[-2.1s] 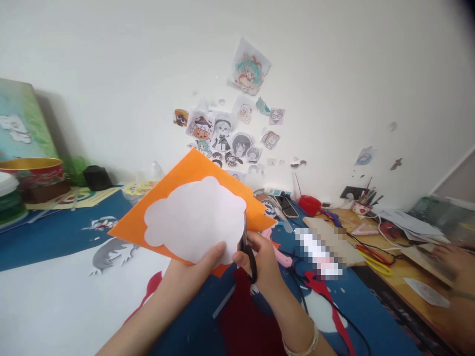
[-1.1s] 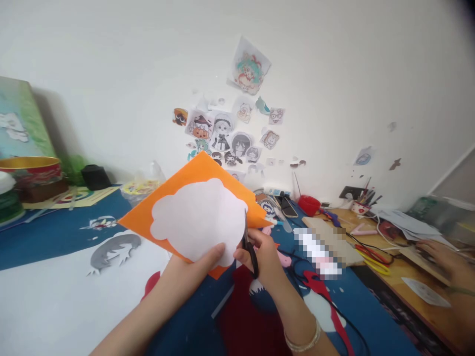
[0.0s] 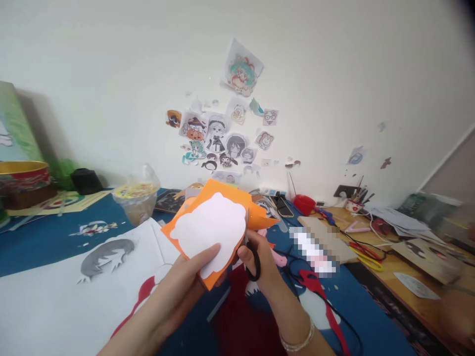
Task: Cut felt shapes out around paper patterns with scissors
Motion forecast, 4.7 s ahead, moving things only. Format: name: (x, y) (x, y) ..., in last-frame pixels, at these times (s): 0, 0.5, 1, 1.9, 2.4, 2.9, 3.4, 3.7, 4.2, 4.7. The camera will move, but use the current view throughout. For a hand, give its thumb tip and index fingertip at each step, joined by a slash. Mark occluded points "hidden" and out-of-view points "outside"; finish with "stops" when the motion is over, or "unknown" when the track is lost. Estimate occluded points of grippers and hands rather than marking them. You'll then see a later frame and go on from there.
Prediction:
orange felt sheet with white paper pattern: (209, 229) (206, 231) (201, 233) (201, 237) (201, 236) (201, 237) (201, 239) (202, 237) (199, 226) (199, 228)
black-handled scissors: (249, 245) (251, 247) (251, 252) (253, 253) (254, 252) (254, 254) (255, 253) (255, 253) (253, 248) (254, 246)
left hand: (223, 242)/(216, 226) (221, 240)/(216, 231) (223, 244)/(215, 236) (226, 251)/(224, 249) (225, 250)/(228, 256) (228, 252)/(232, 262) (231, 252)/(232, 272) (227, 250)/(224, 248) (220, 242)/(214, 235) (221, 243)/(216, 236)
right hand: (237, 249)/(234, 249) (231, 250)/(235, 247) (233, 246)/(229, 243) (238, 238)/(230, 230) (234, 240)/(234, 234) (236, 235)/(234, 235) (238, 235)/(237, 231) (236, 240)/(239, 233) (239, 235)/(239, 242) (243, 232)/(240, 242)

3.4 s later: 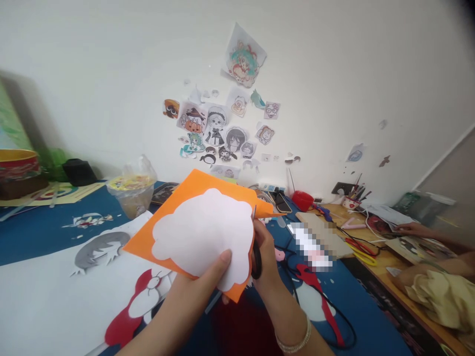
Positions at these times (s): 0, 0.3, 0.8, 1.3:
orange felt sheet with white paper pattern: (201, 233) (201, 232) (198, 220) (198, 222)
left hand: (231, 247)/(232, 267) (227, 245)/(224, 242) (220, 237)/(214, 230) (221, 238)/(215, 230)
right hand: (238, 230)/(237, 226) (237, 235)/(239, 228) (239, 230)/(240, 237) (244, 227)/(240, 237)

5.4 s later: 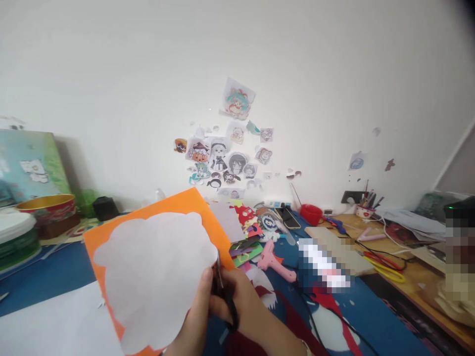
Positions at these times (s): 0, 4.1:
left hand: (204, 271)/(196, 263) (206, 261)/(205, 262)
right hand: (197, 308)/(195, 297) (207, 325)/(200, 291)

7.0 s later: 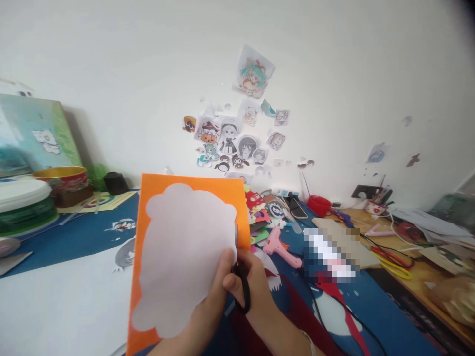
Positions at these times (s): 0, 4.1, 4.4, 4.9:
orange felt sheet with white paper pattern: (186, 257) (224, 253) (227, 256) (223, 258)
black-handled scissors: (239, 270) (266, 263) (265, 266) (262, 250)
left hand: (224, 254)/(218, 239) (218, 231)/(210, 218) (220, 231)/(211, 221) (219, 237)/(212, 222)
right hand: (224, 286)/(216, 263) (235, 241)/(228, 239) (238, 230)/(230, 232) (240, 238)/(234, 240)

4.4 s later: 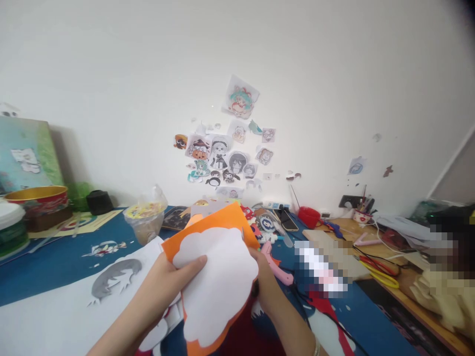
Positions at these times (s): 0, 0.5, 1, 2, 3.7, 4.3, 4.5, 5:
orange felt sheet with white paper pattern: (215, 277) (211, 280) (200, 287) (170, 309) (165, 320) stops
black-handled scissors: (255, 285) (252, 268) (247, 273) (236, 287) hidden (232, 300) (230, 300) (224, 302)
left hand: (209, 251)/(199, 240) (207, 256)/(201, 241) (201, 259)/(197, 244) (174, 276)/(183, 248) (183, 278)/(186, 260) stops

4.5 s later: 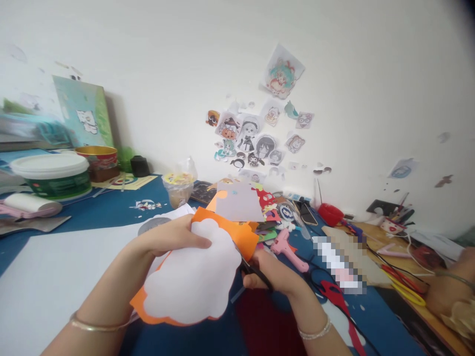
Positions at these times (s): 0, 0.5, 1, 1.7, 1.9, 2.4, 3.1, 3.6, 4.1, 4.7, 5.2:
orange felt sheet with white paper pattern: (195, 269) (195, 270) (197, 265) (199, 270) (198, 268) (198, 271) (195, 274) (197, 271) (195, 273) (192, 279) hidden
left hand: (213, 242)/(213, 228) (213, 239)/(214, 228) (213, 237)/(214, 224) (215, 240)/(215, 227) (215, 239)/(216, 226) (219, 234)/(213, 225) (221, 238)/(222, 223) (224, 235)/(221, 222) (220, 236)/(217, 225) (221, 242)/(222, 231) unknown

